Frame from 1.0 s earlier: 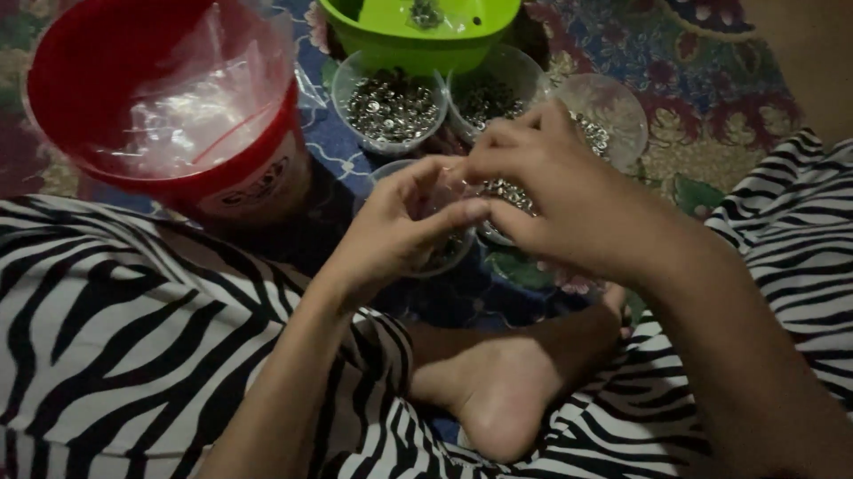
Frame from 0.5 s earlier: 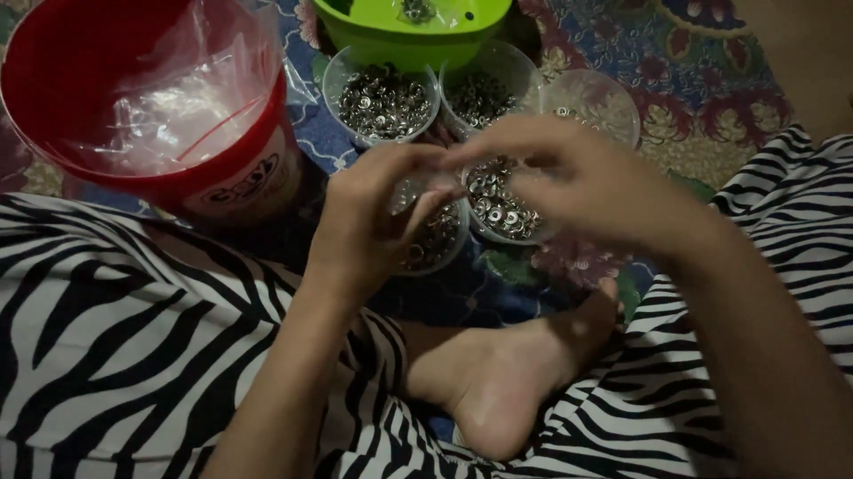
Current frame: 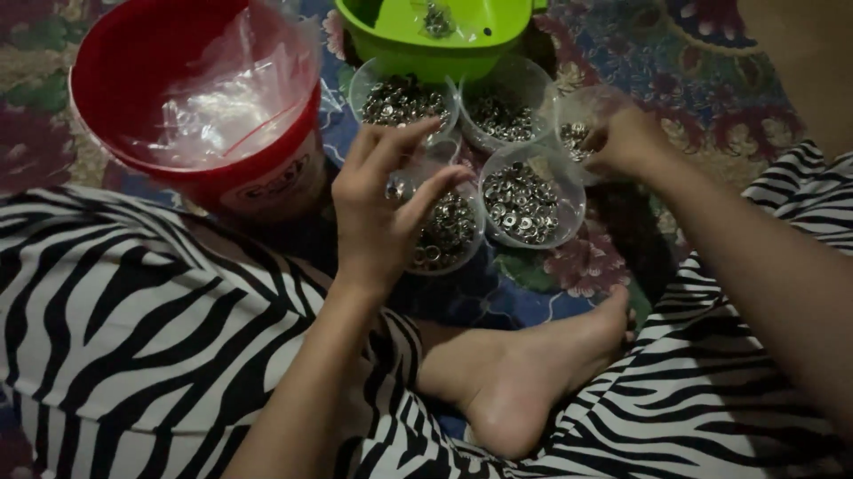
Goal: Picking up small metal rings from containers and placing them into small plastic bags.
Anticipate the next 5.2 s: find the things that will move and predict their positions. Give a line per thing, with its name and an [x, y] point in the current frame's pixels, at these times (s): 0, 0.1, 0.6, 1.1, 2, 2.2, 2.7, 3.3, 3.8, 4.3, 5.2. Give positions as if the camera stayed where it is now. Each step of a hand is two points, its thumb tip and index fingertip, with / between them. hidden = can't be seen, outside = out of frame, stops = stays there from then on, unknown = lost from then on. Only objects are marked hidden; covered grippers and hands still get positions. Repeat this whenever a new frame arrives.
small clear plastic bag: [429, 161] [431, 163] [430, 162] [422, 152] [420, 149] [421, 148] [422, 148] [420, 147] [420, 147] [420, 146] [411, 147]
pinch of small metal rings: hidden hidden [611, 100] [451, 103] [443, 102] [440, 100] [435, 105] [435, 98] [441, 92] hidden hidden
left hand: [463, 173]/[434, 120] [466, 177]/[438, 127] [468, 177]/[440, 133] [448, 162]/[425, 128] [449, 158]/[422, 119] [448, 157]/[422, 119] [446, 156]/[423, 118] [447, 155]/[421, 116] [446, 156]/[419, 118] [452, 161]/[419, 120] [444, 162]/[410, 124]
right hand: [586, 167]/[584, 151] [587, 161]/[586, 149] [605, 110]/[604, 100] [432, 126]/[427, 115] [424, 126]/[427, 104] [428, 105]/[425, 84] [420, 89]/[420, 71] [409, 97]/[409, 90] [416, 104]/[412, 103] [458, 77]/[455, 72] [492, 146]/[483, 128]

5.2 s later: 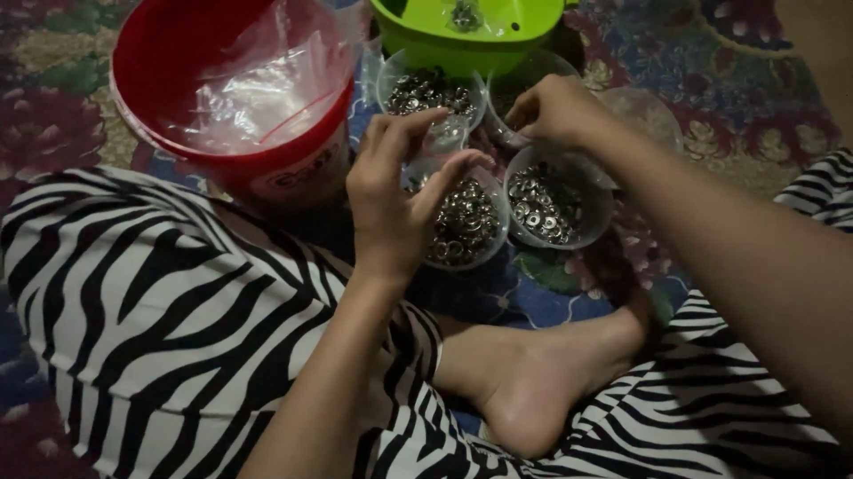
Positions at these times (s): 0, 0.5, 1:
right hand: [516, 142]/[507, 123] [491, 89]/[487, 80] [508, 64]/[502, 72]

